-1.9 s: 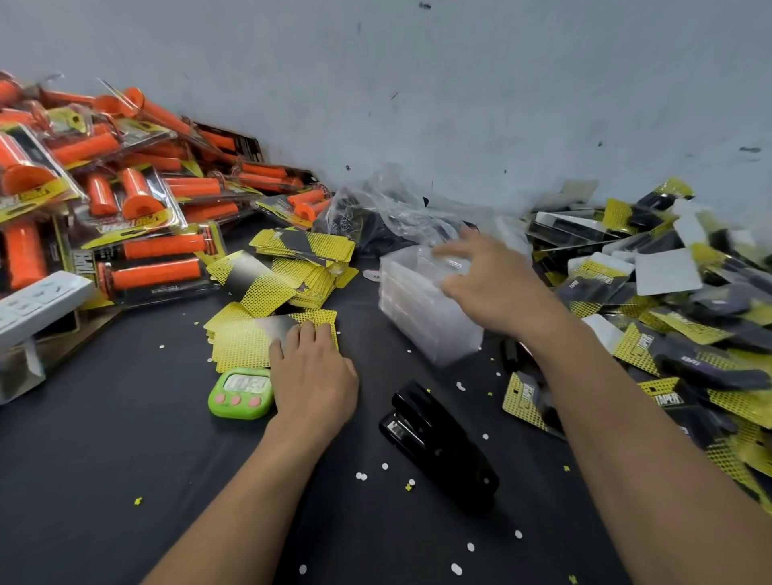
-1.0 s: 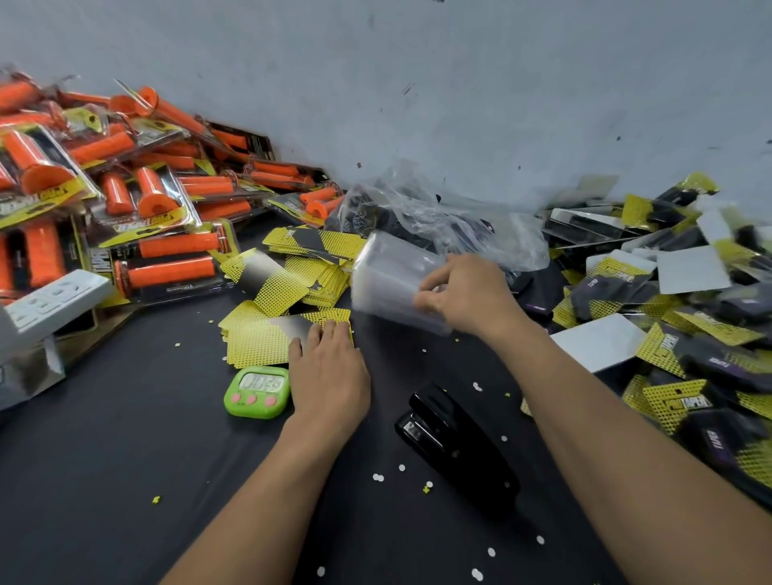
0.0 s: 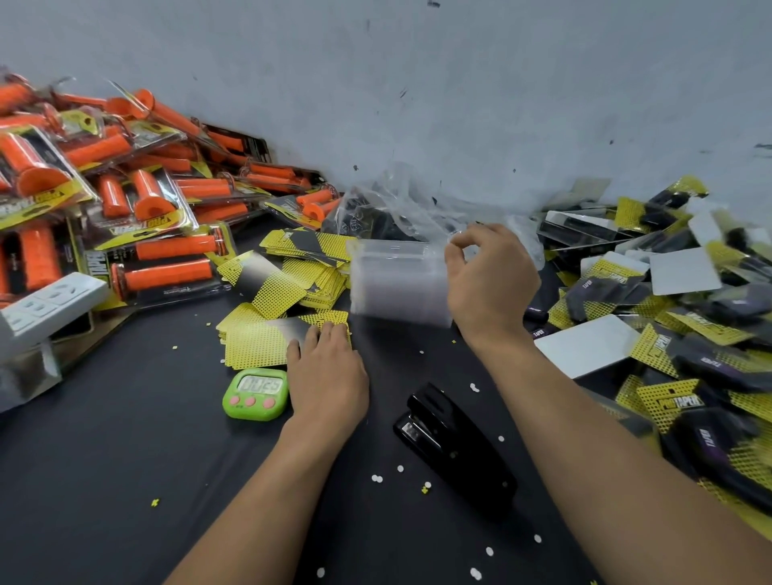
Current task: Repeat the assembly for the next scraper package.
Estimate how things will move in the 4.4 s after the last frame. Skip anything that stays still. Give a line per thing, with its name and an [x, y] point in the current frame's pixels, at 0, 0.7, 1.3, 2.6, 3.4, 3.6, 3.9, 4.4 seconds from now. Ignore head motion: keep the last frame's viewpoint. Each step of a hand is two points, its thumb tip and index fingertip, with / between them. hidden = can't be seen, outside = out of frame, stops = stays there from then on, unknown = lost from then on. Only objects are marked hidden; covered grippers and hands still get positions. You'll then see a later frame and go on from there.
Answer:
single clear plastic blister: hidden [450, 383] [463, 396] [439, 376] [445, 383] [427, 364] [441, 377] [448, 385]
black scraper with purple label: hidden [480, 313] [483, 301] [439, 374] [468, 352] [447, 386] [464, 389] [468, 357]
left hand: [349, 346]/[342, 331] [354, 332]/[361, 308] [413, 364]/[401, 314] [392, 361]/[400, 334] [395, 361]/[407, 338] [394, 360]/[409, 344] [396, 360]/[410, 341] [398, 363]/[412, 347]
right hand: [460, 242]/[455, 245] [486, 343]/[470, 351] [494, 316]/[485, 306] [453, 375]/[440, 365] [472, 359]/[458, 331] [473, 388]/[423, 388] [468, 359]/[451, 354] [461, 373]/[450, 338]

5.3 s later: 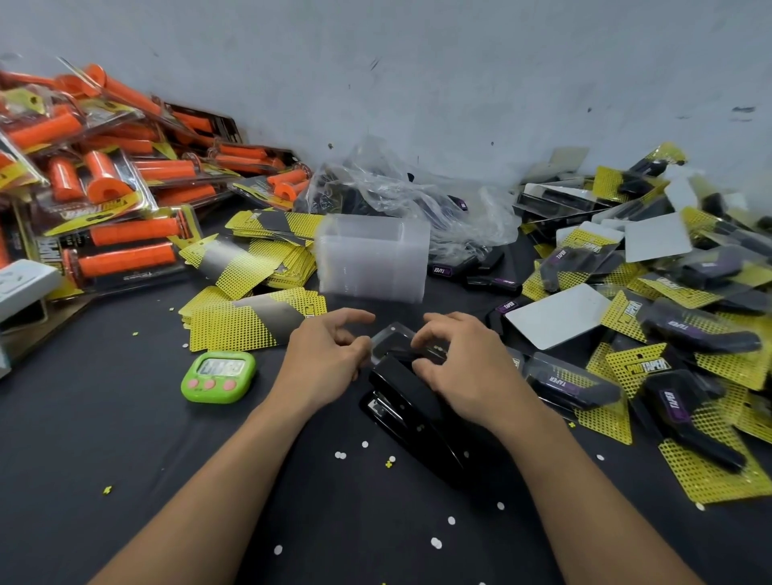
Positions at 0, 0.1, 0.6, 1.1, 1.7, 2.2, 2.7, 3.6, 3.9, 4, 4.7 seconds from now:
single clear plastic blister: [403, 350] [401, 349] [407, 355] [401, 351] [412, 345] [406, 342] [412, 336] [432, 373] [382, 333] [386, 331] [386, 344]
black scraper with purple label: [417, 355] [415, 360] [423, 347] [410, 353] [418, 347] [413, 343] [416, 351] [420, 367] [374, 327] [378, 329] hidden
yellow backing card with white back: [256, 322] [256, 322] [256, 322] [256, 322] [256, 322] [266, 320] [394, 312] [410, 317] [456, 312] [483, 303] [441, 351]
left hand: [365, 338]/[376, 317] [364, 340]/[376, 318] [365, 341]/[378, 318] [367, 343]/[378, 319] [356, 327]/[364, 331] [314, 313]/[317, 328] [386, 318]/[398, 313] [379, 342]/[366, 298] [334, 307]/[313, 292] [348, 324]/[356, 309] [373, 357]/[379, 353]
right hand: [414, 363]/[408, 348] [416, 371]/[404, 346] [411, 367]/[414, 332] [409, 377]/[406, 348] [405, 362]/[452, 278] [406, 337]/[432, 304] [401, 344]/[395, 300] [460, 346]/[461, 334] [503, 337]/[481, 314] [514, 329]/[517, 329] [483, 338]/[493, 360]

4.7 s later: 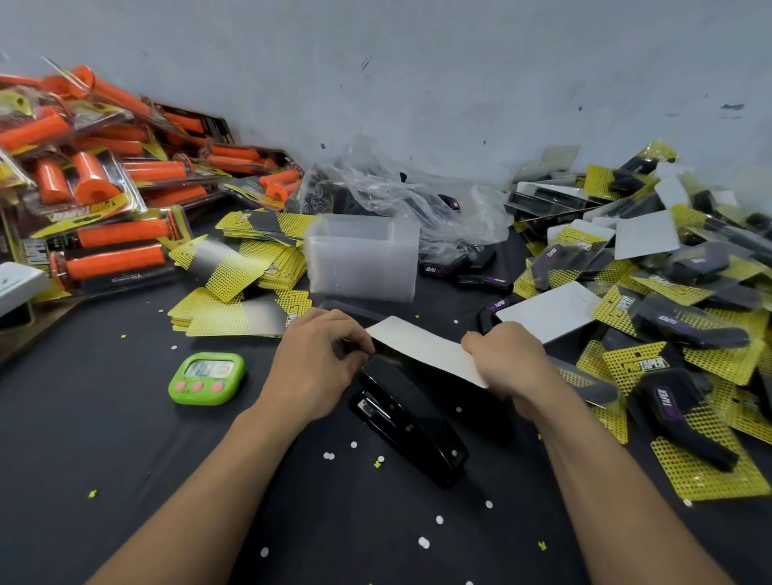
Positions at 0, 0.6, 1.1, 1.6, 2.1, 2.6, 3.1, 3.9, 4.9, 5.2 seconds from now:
single clear plastic blister: [376, 344] [359, 318] [372, 327] [377, 327] [376, 327] [375, 320] [369, 335] [395, 346] [348, 315] [364, 316]
black scraper with purple label: hidden hidden [379, 334] [380, 333] [380, 334] hidden hidden hidden [349, 306] [365, 310]
yellow backing card with white back: [431, 350] [429, 356] [459, 374] [464, 372] [463, 372] [438, 375] [413, 368] [397, 347] [350, 314] [368, 315]
left hand: [363, 357]/[369, 352] [362, 359]/[371, 356] [364, 355]/[374, 352] [364, 356]/[373, 352] [365, 357]/[375, 354] [364, 356]/[383, 354] [375, 353]/[356, 306] [337, 329]/[347, 319] [350, 327]/[365, 318] [363, 323]/[372, 321]
right hand: [474, 337]/[483, 359] [449, 353]/[434, 346] [494, 381]/[485, 388] [493, 374]/[477, 383] [493, 376]/[480, 388] [436, 368]/[427, 368] [413, 354]/[458, 366] [429, 362]/[435, 355] [410, 342]/[409, 312] [400, 355]/[403, 364]

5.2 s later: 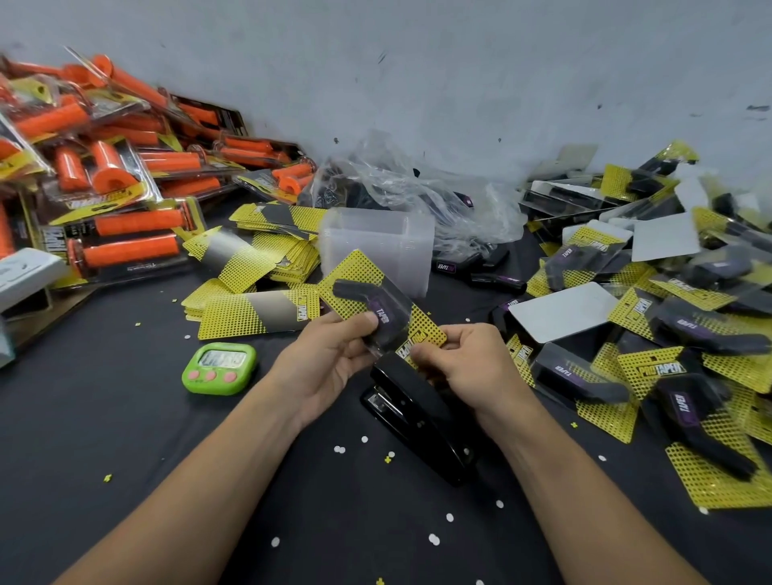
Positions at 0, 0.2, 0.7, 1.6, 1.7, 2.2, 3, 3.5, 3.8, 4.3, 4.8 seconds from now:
single clear plastic blister: [376, 311] [367, 310] [333, 296] [332, 289] [336, 288] [346, 292] [358, 302] [357, 302] [374, 314] [393, 312] [468, 258]
black scraper with purple label: [378, 305] [370, 306] [333, 294] [332, 290] [336, 291] [346, 295] [355, 302] [351, 301] [368, 319] [394, 308] [467, 254]
yellow backing card with white back: [381, 310] [372, 307] [335, 294] [337, 285] [341, 285] [352, 288] [360, 297] [363, 301] [379, 310] [395, 310] [471, 258]
black stapler: [420, 416] [420, 416] [369, 451] [416, 352] [414, 354] [407, 359] [423, 371] [453, 337] stops
left hand: [376, 318]/[384, 316] [361, 305]/[361, 301] [329, 292]/[326, 287] [329, 289]/[328, 279] [333, 289]/[332, 278] [343, 295]/[345, 282] [351, 297]/[353, 286] [345, 298]/[355, 287] [328, 277]/[348, 283] [331, 288]/[341, 295] [338, 303]/[355, 302]
right hand: [411, 351]/[415, 361] [407, 348]/[408, 355] [340, 434]/[372, 396] [406, 388]/[398, 348] [407, 391]/[395, 348] [399, 380]/[393, 345] [413, 384]/[399, 356] [393, 331]/[406, 325] [413, 335]/[440, 354] [446, 302]/[431, 318] [496, 290]/[493, 293]

